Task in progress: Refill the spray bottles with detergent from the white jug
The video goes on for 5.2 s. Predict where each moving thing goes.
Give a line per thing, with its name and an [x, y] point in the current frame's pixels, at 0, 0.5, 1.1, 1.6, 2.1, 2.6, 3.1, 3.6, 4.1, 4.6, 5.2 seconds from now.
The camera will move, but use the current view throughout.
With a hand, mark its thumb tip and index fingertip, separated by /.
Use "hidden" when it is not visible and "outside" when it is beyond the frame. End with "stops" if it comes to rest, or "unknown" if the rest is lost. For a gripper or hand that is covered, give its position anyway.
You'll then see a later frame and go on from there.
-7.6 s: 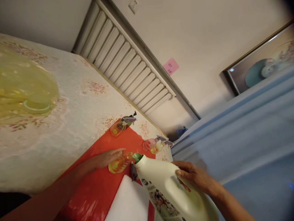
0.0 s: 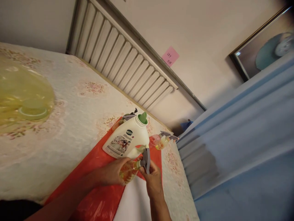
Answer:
yellow spray bottle: hidden hidden [128, 177] [128, 176] [125, 178] [123, 180] stops
grey trigger spray head: [146, 160] [146, 162] [146, 168] [145, 167] [144, 167] stops
right hand: [139, 167]/[140, 159] [139, 169]/[139, 160] [133, 174]/[139, 168] [137, 174]/[136, 169] [134, 176]/[137, 172] [133, 174]/[136, 170] [138, 173]/[134, 170] [134, 174]/[138, 170] [138, 173]/[134, 171] [137, 174]/[137, 168] [135, 174]/[136, 168]

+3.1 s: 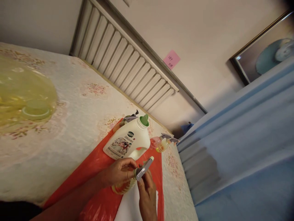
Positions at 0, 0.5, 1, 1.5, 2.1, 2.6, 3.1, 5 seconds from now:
yellow spray bottle: [123, 184] [122, 184] [123, 185] [122, 185] [122, 185] [122, 185] [122, 185] [157, 166]
grey trigger spray head: [144, 168] [144, 169] [144, 169] [144, 170] [143, 170] [144, 171] [143, 170] [180, 161]
left hand: [138, 174]/[136, 170] [137, 175]/[136, 169] [137, 174]/[136, 170] [138, 175]/[137, 171] [136, 177]/[134, 170] [131, 182]/[135, 170] [130, 181]/[135, 170] [130, 168]/[132, 164]
right hand: [138, 175]/[135, 172] [135, 176]/[138, 173] [138, 175]/[135, 173] [137, 177]/[137, 171] [136, 176]/[137, 170] [133, 177]/[137, 173] [134, 176]/[138, 176] [170, 160]/[169, 161]

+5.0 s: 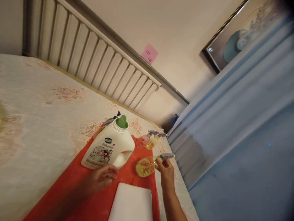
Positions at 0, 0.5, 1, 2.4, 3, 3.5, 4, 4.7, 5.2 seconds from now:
yellow spray bottle: [146, 166] [152, 155] stops
grey trigger spray head: [166, 157] [165, 145] stops
clear orange spray bottle: [98, 132] [98, 132] [98, 132] [101, 134] [121, 142] [137, 149] [124, 183] [101, 195] [99, 197]
grey trigger spray head: [110, 121] [110, 121] [110, 121] [113, 124] [132, 132] [148, 138] [141, 166] [117, 190] [120, 195]
left hand: [113, 178]/[117, 173] [113, 178]/[117, 173] [112, 181]/[116, 175] [108, 187]/[113, 177] unknown
right hand: [157, 158]/[157, 158] [160, 146]/[162, 145] [162, 145]/[164, 144] [117, 122]/[116, 122] [127, 126]/[126, 127] [153, 141]/[153, 141] [150, 167]/[149, 167] [133, 200]/[131, 196] [146, 204]/[143, 200]

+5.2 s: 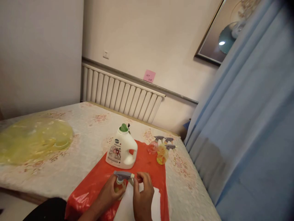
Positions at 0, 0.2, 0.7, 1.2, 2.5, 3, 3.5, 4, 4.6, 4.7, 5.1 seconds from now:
grey trigger spray head: [124, 176] [124, 176] [124, 174] [123, 173] [123, 174] [123, 174] [122, 173] [121, 172] [116, 176] [116, 177] [124, 170]
right hand: [136, 179]/[134, 176] [126, 194]/[123, 187] [119, 189]/[123, 176] [118, 182]/[123, 178] [118, 186]/[119, 178] [120, 183]/[120, 176] [121, 183]/[119, 174] [120, 185]/[124, 166] [120, 181]/[123, 166] [119, 182]/[120, 170] [126, 174]/[129, 164]

